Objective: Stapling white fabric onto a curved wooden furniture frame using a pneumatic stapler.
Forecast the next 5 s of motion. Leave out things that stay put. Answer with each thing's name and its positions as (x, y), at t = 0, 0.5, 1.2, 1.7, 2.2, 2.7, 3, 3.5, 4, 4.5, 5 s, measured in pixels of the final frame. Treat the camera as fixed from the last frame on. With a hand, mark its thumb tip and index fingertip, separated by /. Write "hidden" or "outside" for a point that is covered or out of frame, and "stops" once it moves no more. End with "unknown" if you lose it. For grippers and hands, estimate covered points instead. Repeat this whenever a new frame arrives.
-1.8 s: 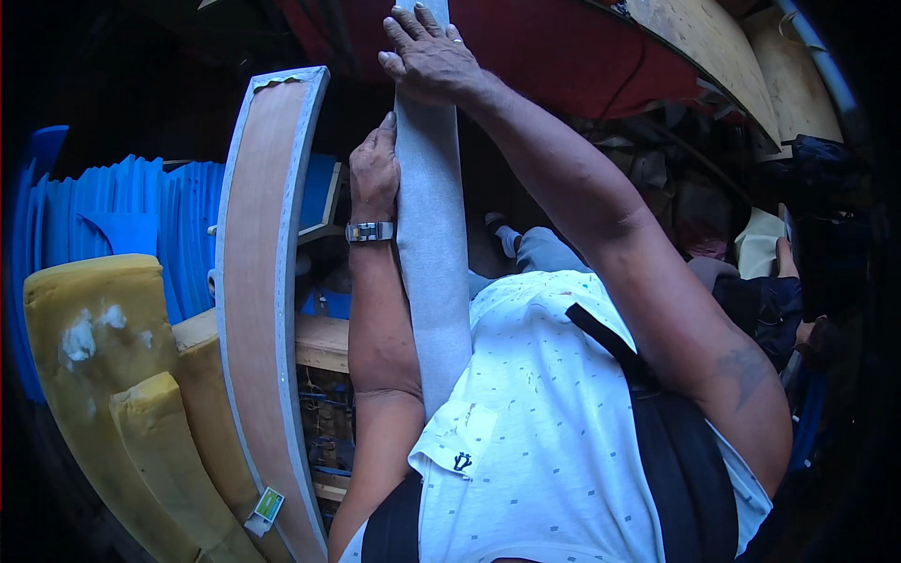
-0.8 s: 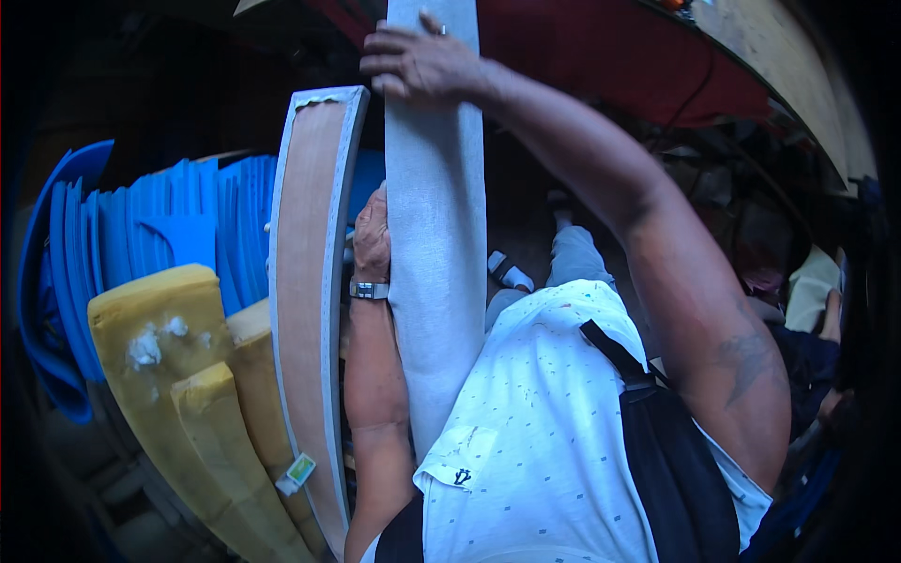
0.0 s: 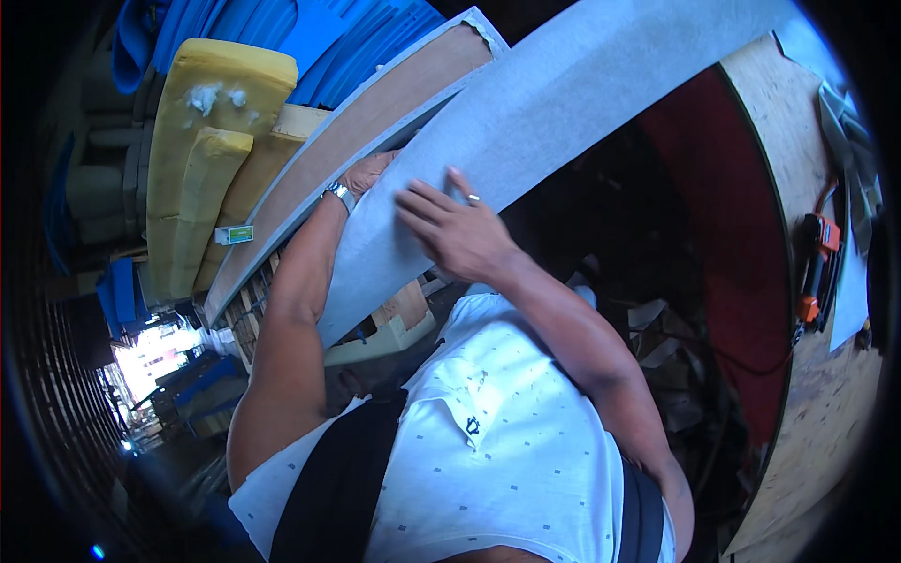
long wooden panel covered in white fabric: (486, 148) (429, 163) (382, 179) (364, 204) (366, 209) (369, 206) (368, 207) (366, 211) (366, 215) (360, 215) (417, 176)
orange and black pneumatic stapler: (818, 265) (807, 218) (742, 298) (533, 293) (541, 238) (530, 207) (544, 209) (543, 232) (546, 257) (650, 263) (810, 230)
left hand: (428, 155)/(443, 149) (381, 157)/(399, 163) (365, 199)/(366, 208) (357, 214)/(358, 226) (365, 228)/(368, 234) (373, 230)/(369, 231) (374, 232)/(368, 230) (375, 232)/(368, 220) (377, 239)/(369, 219) (351, 207)/(358, 205) (368, 174)/(376, 174)
right hand: (425, 239)/(403, 212) (776, 200)/(806, 204) (638, 265)/(648, 260) (365, 286)/(397, 282) (278, 240)/(326, 263) (294, 215)/(337, 223) (299, 212)/(344, 221) (290, 221)/(336, 232) (290, 238)/(330, 254) (331, 243)/(382, 261) (772, 239)/(787, 211)

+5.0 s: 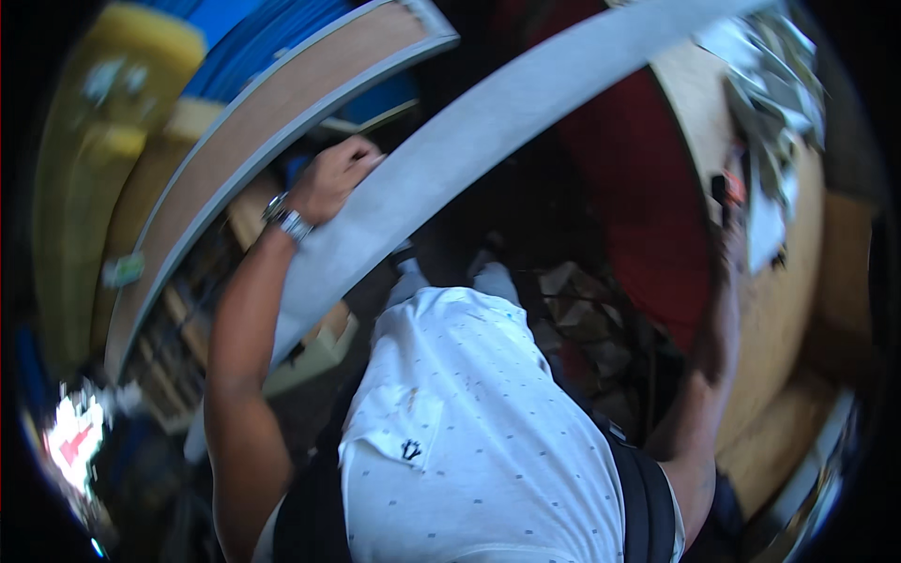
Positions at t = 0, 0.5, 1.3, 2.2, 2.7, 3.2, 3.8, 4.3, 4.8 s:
long wooden panel covered in white fabric: (436, 162) (372, 221) (265, 318) (259, 315) (253, 298) (309, 293) (429, 275) (570, 174) (677, 239)
orange and black pneumatic stapler: (728, 194) (726, 246) (726, 246) (726, 246) (726, 246) hidden hidden (737, 233) (776, 245)
left hand: (374, 159)/(373, 160) (356, 167)/(358, 193) (199, 301)/(233, 310) (233, 278)/(266, 272) (244, 251)/(273, 239) (305, 261)/(317, 235) (322, 246)/(339, 219) (519, 205)/(517, 192) (672, 231)/(659, 244)
right hand: (717, 210)/(728, 190) (396, 237)/(394, 197) (310, 305)/(330, 270) (278, 317)/(326, 283) (220, 293)/(273, 252) (369, 177)/(407, 142) (483, 224)/(483, 185) (746, 252)/(765, 263) (781, 256)/(781, 249)

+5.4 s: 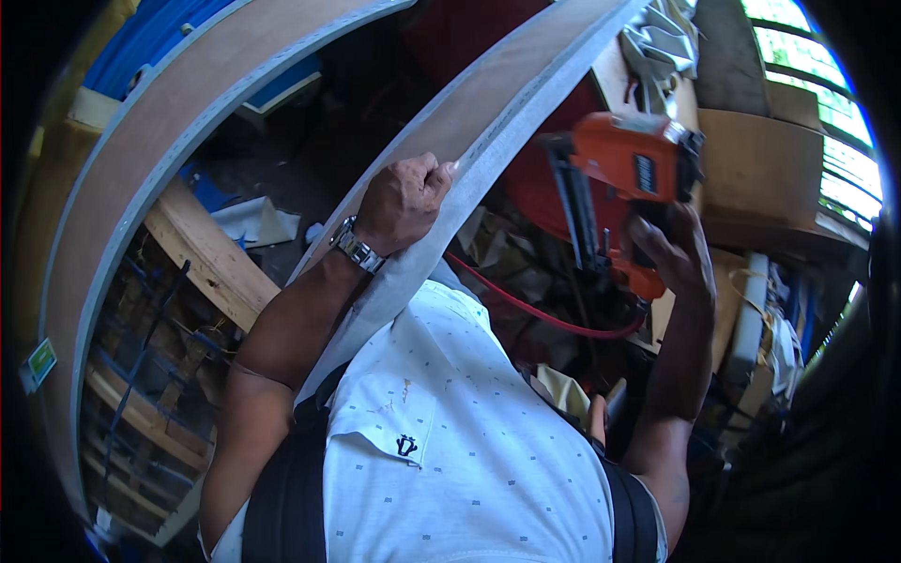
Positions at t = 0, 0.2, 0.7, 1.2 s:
long wooden panel covered in white fabric: (448, 152) (519, 138) (607, 134) (608, 90)
orange and black pneumatic stapler: (631, 183) (611, 151) (640, 140) (628, 98)
left hand: (453, 169)/(430, 186) (534, 153)/(517, 162) (622, 143)/(616, 143) (618, 96)/(615, 91)
right hand: (644, 215)/(628, 210) (621, 159)/(620, 179) (655, 138)/(657, 150) (640, 87)/(644, 98)

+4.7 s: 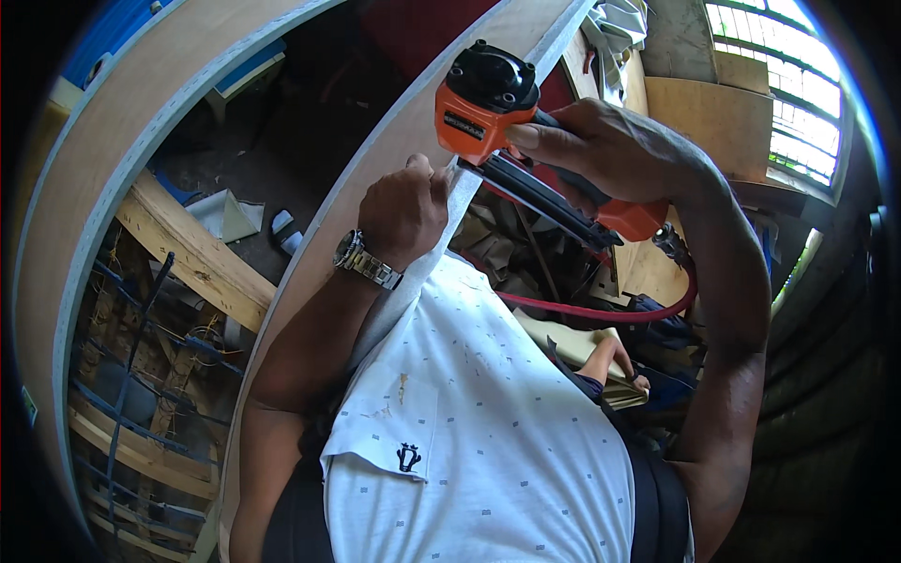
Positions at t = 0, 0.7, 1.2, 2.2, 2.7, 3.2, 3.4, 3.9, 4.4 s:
long wooden panel covered in white fabric: (401, 155) (477, 136) (485, 145) (420, 168) (445, 137) (454, 55) (428, 54) (415, 40) (370, 54)
orange and black pneumatic stapler: (514, 138) (618, 134) (629, 163) (508, 139) (630, 146) (607, 120) (603, 112) (617, 100) (614, 114)
left hand: (445, 175)/(424, 190) (483, 137)/(451, 157) (468, 155)/(440, 183) (437, 165)/(423, 155) (408, 118)/(394, 118) (434, 67)/(365, 38) (407, 28)/(356, 39) (382, 50)/(344, 42) (223, 241)/(179, 254)
right hand: (522, 132)/(543, 174) (655, 154)/(627, 187) (671, 195)/(632, 205) (528, 151)/(553, 188) (635, 167)/(626, 146) (604, 134)/(614, 123) (600, 124)/(607, 115) (585, 97)/(592, 96) (485, 68)/(477, 49)

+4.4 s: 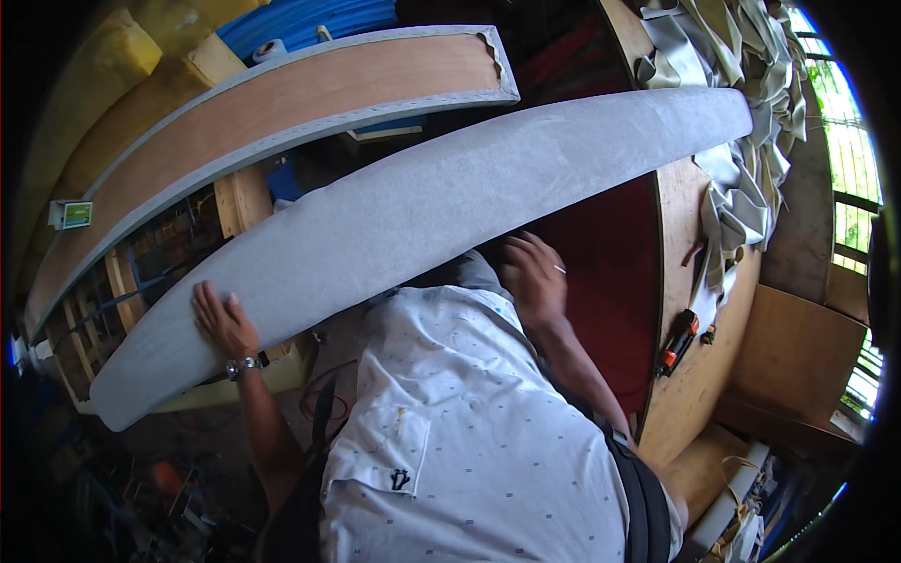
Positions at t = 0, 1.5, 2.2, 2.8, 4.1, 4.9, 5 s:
long wooden panel covered in white fabric: (429, 204) (386, 205) (447, 202) (439, 238) (416, 337) (335, 346) (334, 348)
pliers with red and black handles: (693, 253) (693, 253) (693, 253) hidden (748, 301) (469, 488) (424, 433)
left hand: (237, 294)/(207, 281) (252, 250)/(215, 264) (253, 273)/(243, 258) (316, 344)/(259, 312) (384, 398)/(354, 369) (295, 349)/(296, 294) (295, 347)/(295, 293)
right hand: (513, 272)/(513, 249) (450, 245)/(429, 244) (412, 284)/(399, 273) (580, 265)/(572, 264) (738, 321)/(737, 304) (461, 485)/(475, 459) (439, 455)/(439, 440)

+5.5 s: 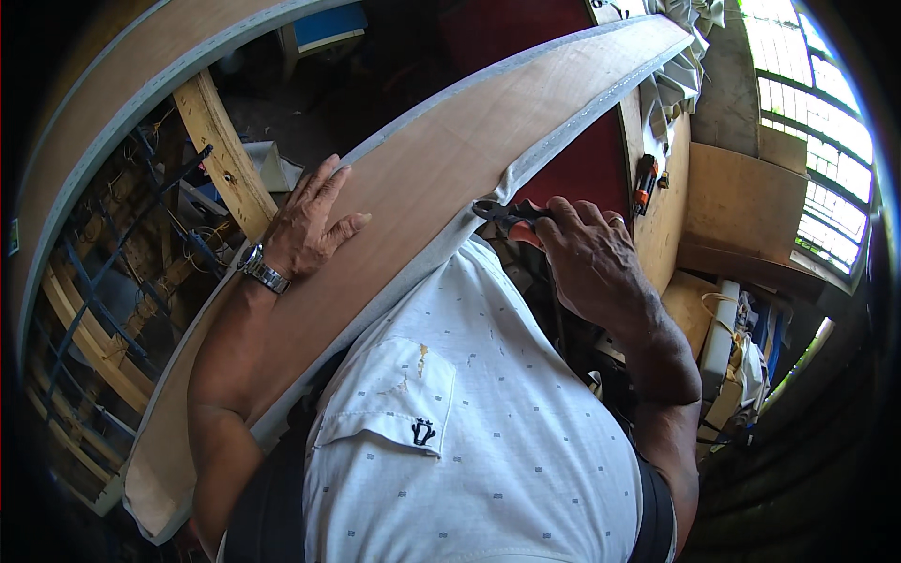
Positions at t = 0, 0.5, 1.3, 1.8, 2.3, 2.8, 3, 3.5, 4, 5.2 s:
long wooden panel covered in white fabric: (401, 204) (394, 206) (537, 115) (452, 62) (354, 71) (412, 47) (448, 44) (442, 81) (448, 84) (570, 106)
pliers with red and black handles: (512, 220) (500, 225) (575, 138) (641, 133) (629, 112) (629, 112) (629, 112) (629, 112) (629, 112) hidden
left hand: (364, 221)/(340, 166) (359, 224)/(337, 168) (513, 177)/(484, 142) (382, 63)/(343, 85) (325, 9)/(293, 29) (428, 63)/(365, 16) (392, 70)/(343, 36) (360, 65)/(357, 92) (379, 90)/(370, 111) (523, 156)/(554, 97)
right hand: (550, 248)/(549, 232) (524, 258)/(538, 241) (575, 127)/(565, 132) (628, 122)/(626, 134) (599, 126)/(599, 125) (475, 67)/(441, 65) (472, 66)/(441, 63) (537, 99)/(511, 87) (548, 93)/(529, 78) (594, 97)/(574, 93)

